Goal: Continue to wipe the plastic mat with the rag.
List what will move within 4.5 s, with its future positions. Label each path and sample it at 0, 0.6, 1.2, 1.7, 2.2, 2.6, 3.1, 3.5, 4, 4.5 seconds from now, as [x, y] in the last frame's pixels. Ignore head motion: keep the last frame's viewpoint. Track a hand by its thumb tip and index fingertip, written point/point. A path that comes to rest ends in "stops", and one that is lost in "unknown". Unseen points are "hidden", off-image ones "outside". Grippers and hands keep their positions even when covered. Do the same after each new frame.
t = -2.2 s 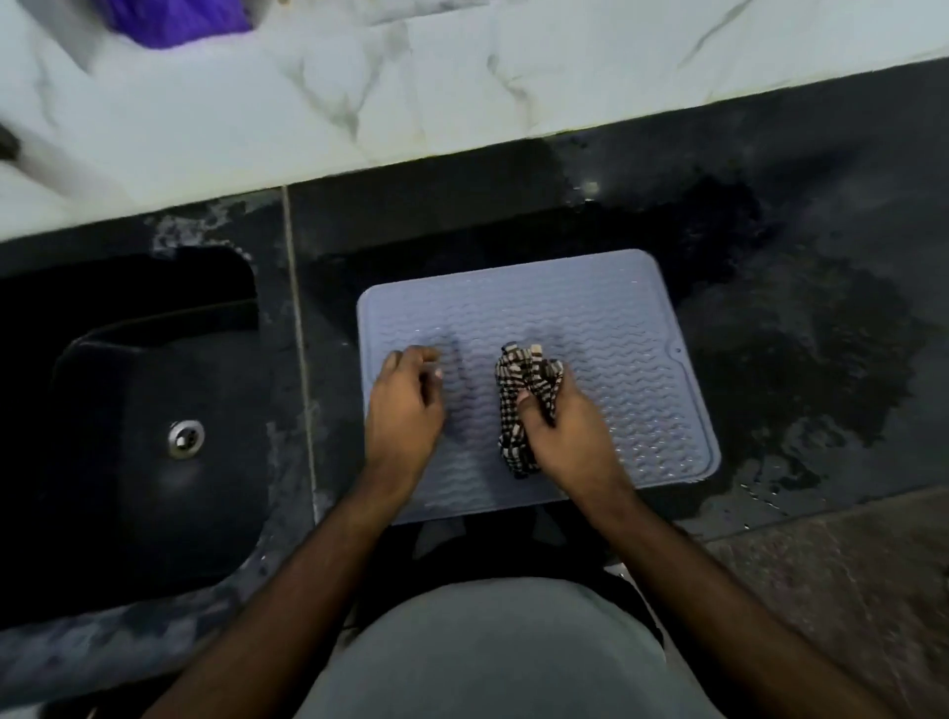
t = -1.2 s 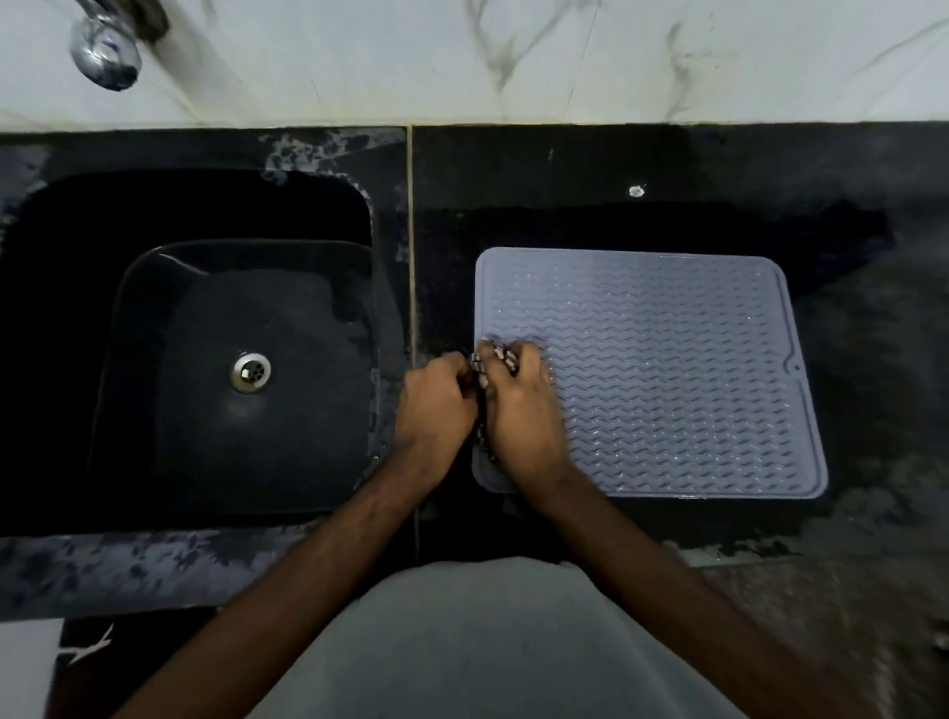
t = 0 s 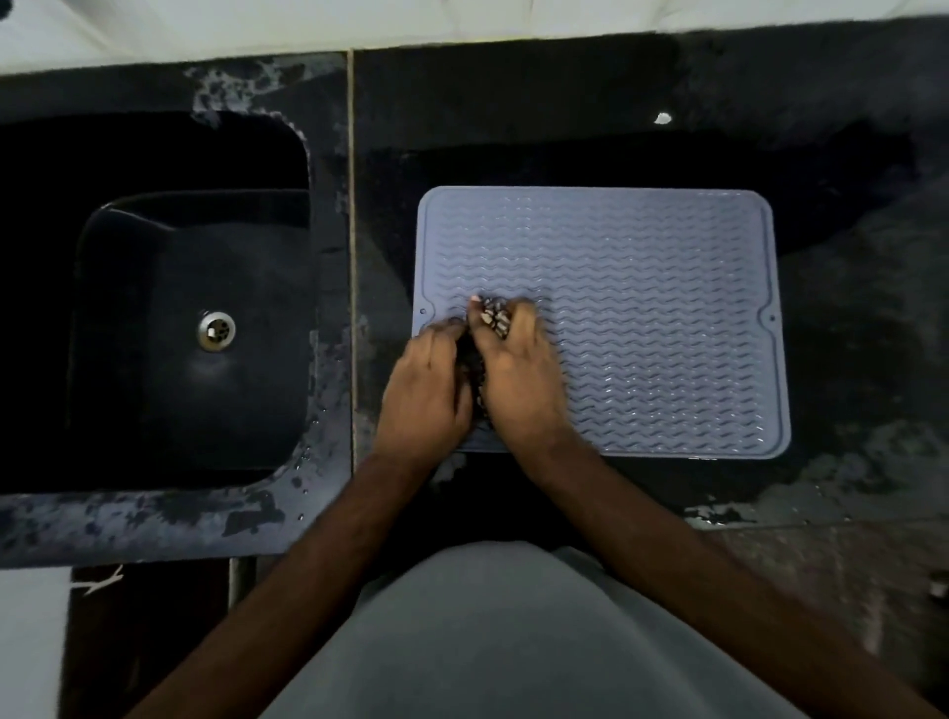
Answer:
black and white checkered rag: [486, 335] [581, 343] [629, 332] [718, 342] [792, 335] [715, 405] [725, 383] [803, 398] [762, 369] [826, 374]
left hand: [455, 373]/[458, 329] [465, 368]/[456, 332] [640, 345]/[618, 312] [622, 358]/[586, 320] [636, 367]/[601, 325] [613, 419]/[591, 365] [667, 432]/[630, 354] [719, 413]/[637, 352] [728, 430]/[700, 331] [766, 407]/[729, 308]
right hand: [487, 350]/[476, 307] [596, 356]/[573, 308] [630, 354]/[632, 330] [715, 360]/[700, 339] [785, 358]/[778, 344] [733, 386]/[769, 315] [710, 358]/[721, 330] [804, 375]/[820, 352] [770, 344]/[764, 319] [834, 351]/[863, 308]

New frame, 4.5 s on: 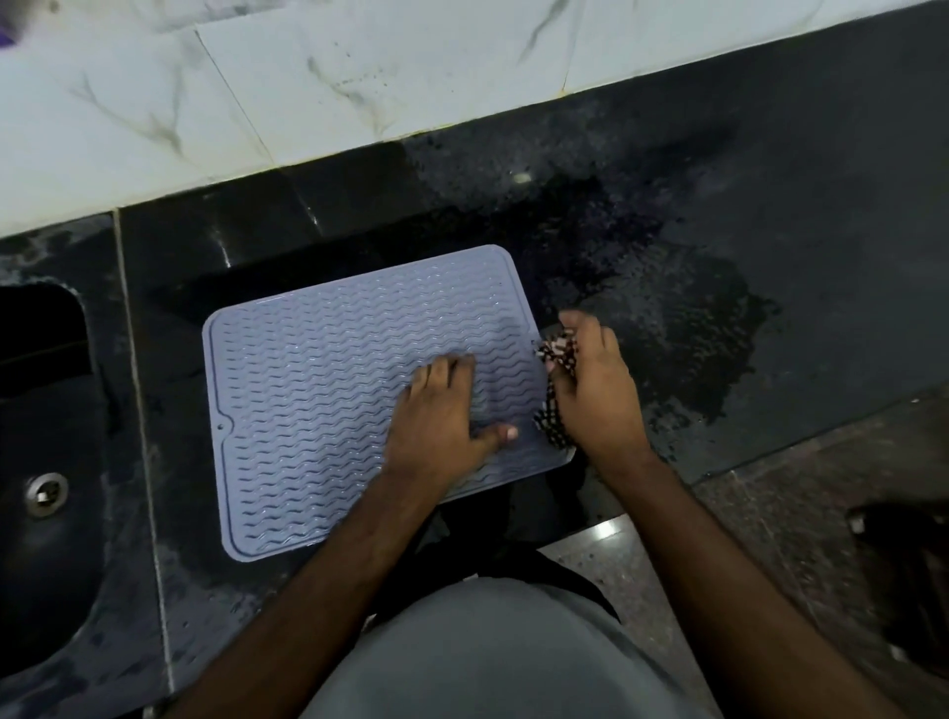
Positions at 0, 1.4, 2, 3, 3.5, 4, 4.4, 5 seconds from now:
black and white checkered rag: [555, 383] [549, 471] [489, 473] [419, 453] [367, 446] [288, 474] [270, 469] [206, 491]
left hand: [518, 424]/[472, 347] [507, 502]/[486, 397] [444, 485]/[429, 386] [391, 505]/[373, 415] [379, 513]/[345, 403] [308, 510]/[284, 418] [265, 539]/[226, 441] [227, 525]/[221, 470]
right hand: [554, 362]/[559, 322] [564, 451]/[551, 424] [480, 431]/[496, 412] [409, 450]/[415, 437] [359, 453]/[361, 437] [287, 474]/[284, 451] [269, 474]/[269, 456] [210, 495]/[204, 477]

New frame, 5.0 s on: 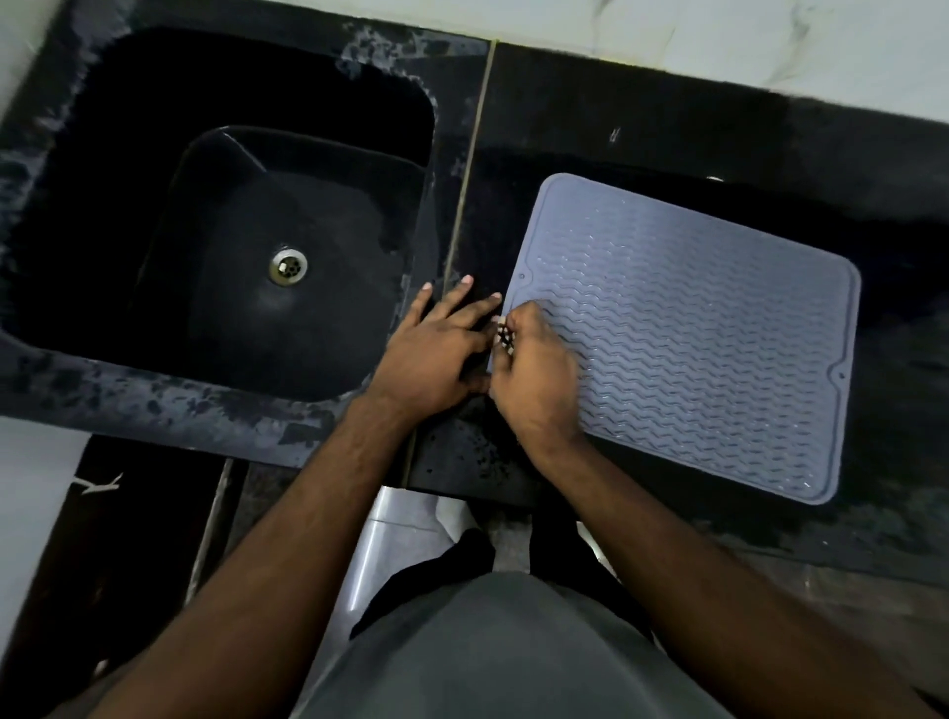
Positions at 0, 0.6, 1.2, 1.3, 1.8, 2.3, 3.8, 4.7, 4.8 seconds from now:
black and white checkered rag: [504, 338] [535, 310] [518, 319] [515, 337] [540, 385] [570, 326] [761, 378] [802, 365] [708, 356]
left hand: [491, 377]/[502, 327] [482, 303]/[497, 260] [511, 264]/[508, 279] [510, 263]/[506, 280] [493, 298]/[506, 265] [512, 329]/[520, 278] [685, 356]/[669, 296] [683, 410]/[668, 330] [635, 410]/[623, 330]
right hand: [504, 344]/[510, 326] [526, 279]/[546, 247] [520, 366]/[504, 307] [514, 376]/[490, 330] [563, 390]/[524, 358] [577, 374]/[546, 337] [733, 427]/[724, 386] [809, 413]/[785, 345] [724, 398]/[686, 341]

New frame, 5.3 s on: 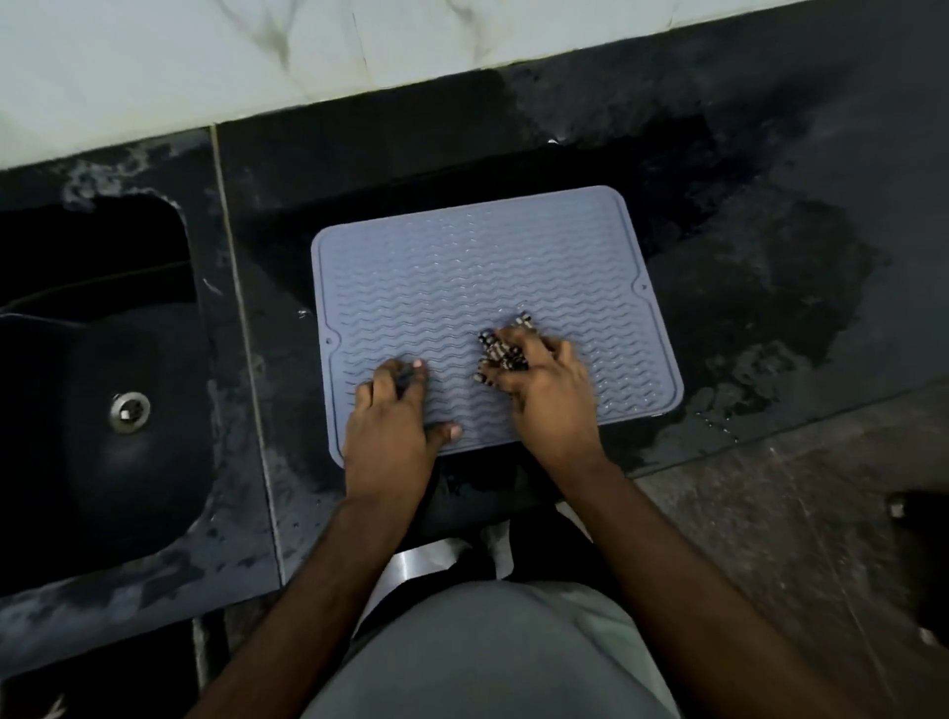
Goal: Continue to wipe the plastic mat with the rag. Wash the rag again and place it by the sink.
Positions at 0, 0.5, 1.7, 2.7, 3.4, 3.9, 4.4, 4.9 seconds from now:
black and white checkered rag: [504, 350] [632, 337] [540, 326] [217, 394] [144, 323] [216, 362] [215, 356] [198, 377]
left hand: [459, 419]/[418, 354] [465, 429]/[427, 366] [547, 301]/[557, 292] [143, 394]/[99, 330] [110, 330]/[116, 311] [206, 388]/[199, 377] [189, 347]/[192, 332] [227, 409]/[195, 312]
right hand: [506, 387]/[485, 378] [624, 375]/[604, 362] [555, 356]/[534, 258] [214, 405]/[200, 365] [139, 319]/[144, 292] [245, 366]/[229, 355] [233, 368]/[216, 328] [190, 376]/[193, 363]

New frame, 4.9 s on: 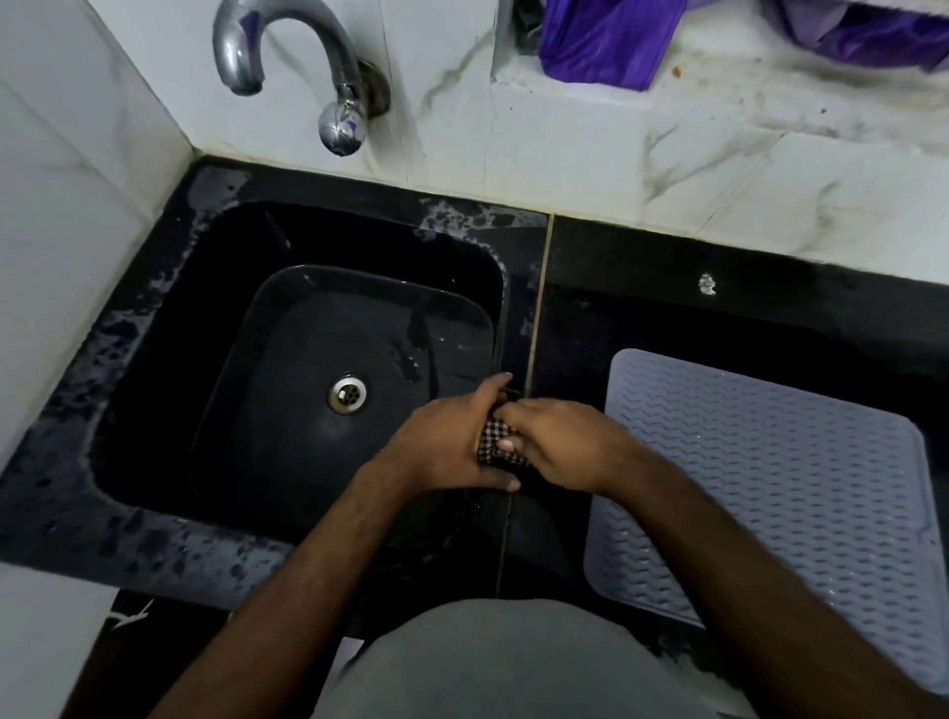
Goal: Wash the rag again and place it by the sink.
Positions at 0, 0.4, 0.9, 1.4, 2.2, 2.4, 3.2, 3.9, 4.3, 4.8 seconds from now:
black and white checkered rag: [500, 439] [426, 447] [367, 466] [400, 418] [385, 401] [386, 389] [399, 439] [453, 407] [537, 424] [559, 453]
left hand: [518, 481]/[512, 378] [449, 462]/[455, 445] [414, 468]/[424, 444] [403, 423]/[397, 385] [406, 431]/[369, 377] [369, 372]/[354, 322] [396, 380]/[420, 332] [438, 385]/[462, 389] [506, 417]/[531, 412] [544, 413]/[505, 385]
right hand: [502, 439]/[497, 423] [436, 491]/[415, 413] [408, 415]/[384, 391] [409, 453]/[419, 390] [415, 379]/[381, 342] [407, 367]/[406, 364] [399, 434]/[408, 425] [511, 394]/[488, 325] [562, 376]/[557, 375] [562, 398]/[559, 414]

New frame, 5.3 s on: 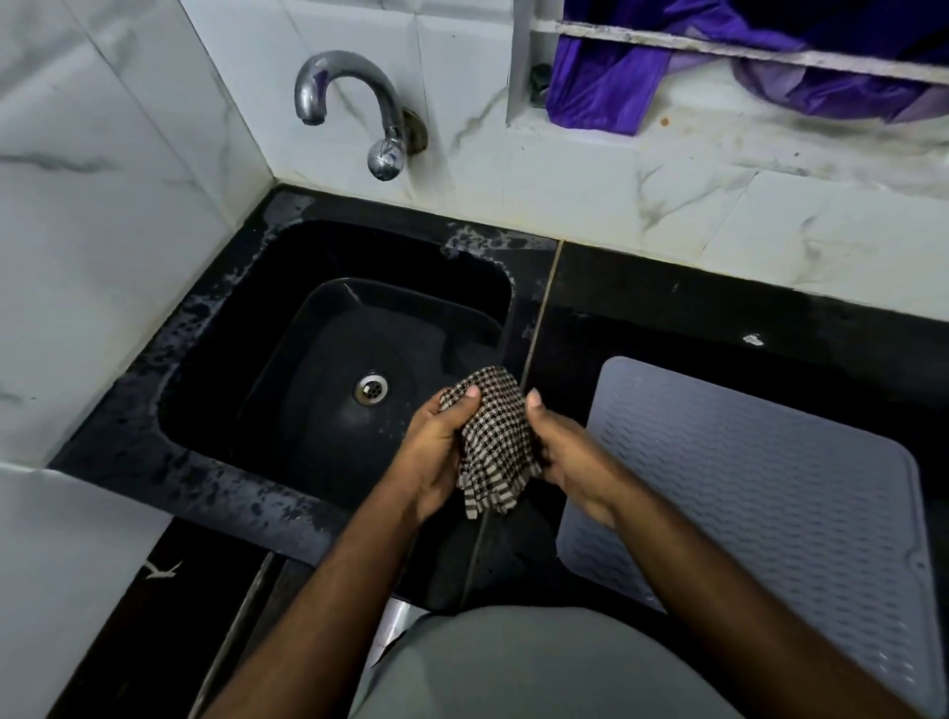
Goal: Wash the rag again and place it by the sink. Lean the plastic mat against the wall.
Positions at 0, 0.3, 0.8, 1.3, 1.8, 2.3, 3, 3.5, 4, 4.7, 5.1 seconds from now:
black and white checkered rag: [492, 439] [499, 463] [506, 476] [481, 472] [497, 486] stops
lavender-gray ribbed plastic mat: [752, 513] [752, 513] [752, 513] [752, 513] [752, 513] [752, 513] [752, 513] [736, 518] [801, 505] [702, 382] [685, 345]
left hand: [481, 391]/[493, 392] [479, 429]/[462, 430] [508, 423]/[507, 430] [492, 442]/[486, 423] [526, 441]/[525, 427] [649, 452]/[642, 431] [667, 413]/[641, 394] [664, 418]/[614, 377] [676, 375]/[668, 398] [579, 257]/[569, 270] [590, 224]/[571, 246]
right hand: [526, 394]/[497, 414] [516, 437]/[530, 423] [524, 482]/[531, 457] [487, 494]/[490, 469] [551, 476]/[556, 462] [694, 512]/[691, 499] [910, 489]/[904, 464] [890, 482]/[942, 466] outside/[946, 441] [872, 329]/[874, 326] [832, 289]/[830, 300]

